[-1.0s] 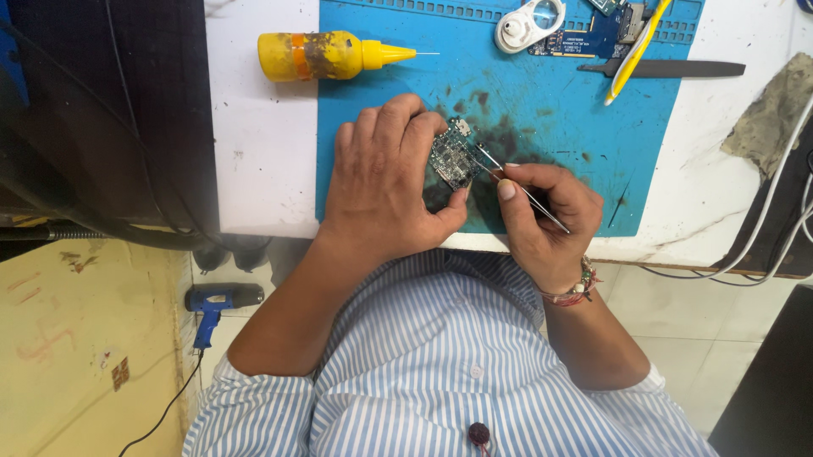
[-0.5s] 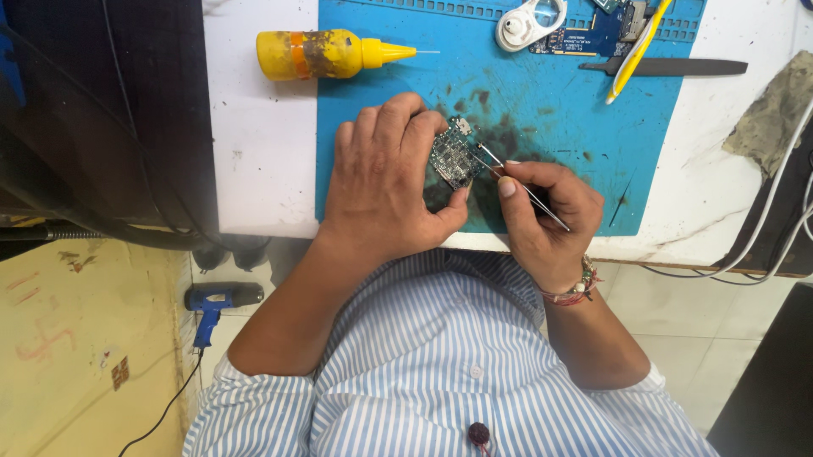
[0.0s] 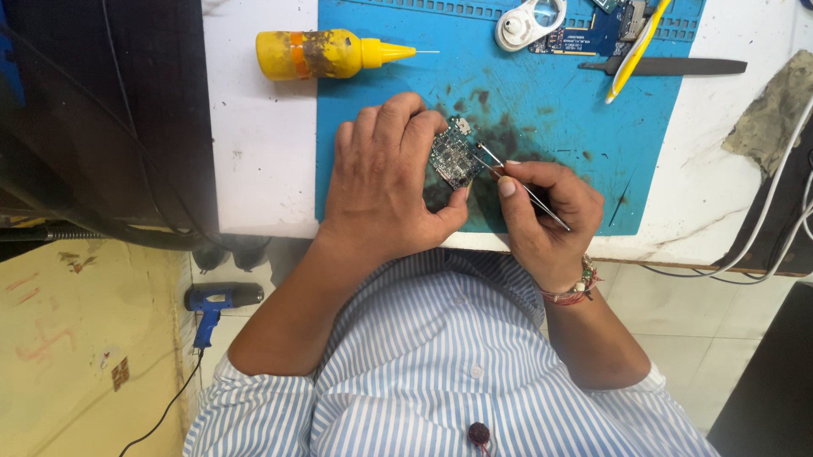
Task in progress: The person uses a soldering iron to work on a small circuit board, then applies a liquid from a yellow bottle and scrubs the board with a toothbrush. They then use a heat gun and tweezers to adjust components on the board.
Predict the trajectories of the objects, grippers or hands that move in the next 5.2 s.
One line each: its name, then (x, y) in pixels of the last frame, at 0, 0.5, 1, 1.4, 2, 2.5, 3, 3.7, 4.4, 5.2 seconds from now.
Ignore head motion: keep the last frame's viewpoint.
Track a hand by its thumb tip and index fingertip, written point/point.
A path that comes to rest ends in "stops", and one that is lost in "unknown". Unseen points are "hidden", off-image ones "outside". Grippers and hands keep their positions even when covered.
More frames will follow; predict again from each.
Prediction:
metal tweezers: (523, 189) (522, 190) (522, 189) (521, 190) (522, 191) (521, 191) (520, 189) (521, 190) (518, 187) (575, 82)
left hand: (459, 196)/(434, 120) (459, 194)/(434, 120) (459, 195)/(435, 122) (460, 194)/(434, 120) (461, 195)/(434, 122) (459, 195)/(435, 122) (461, 195)/(435, 122) (461, 194)/(435, 121) (460, 193)/(435, 119) (388, 242)/(379, 227)
right hand: (509, 179)/(512, 168) (507, 180)/(510, 170) (507, 180)/(507, 169) (505, 181)/(508, 170) (506, 180)/(509, 169) (506, 180)/(507, 169) (505, 179)/(506, 168) (505, 179)/(507, 168) (505, 177)/(504, 168) (478, 181)/(525, 130)

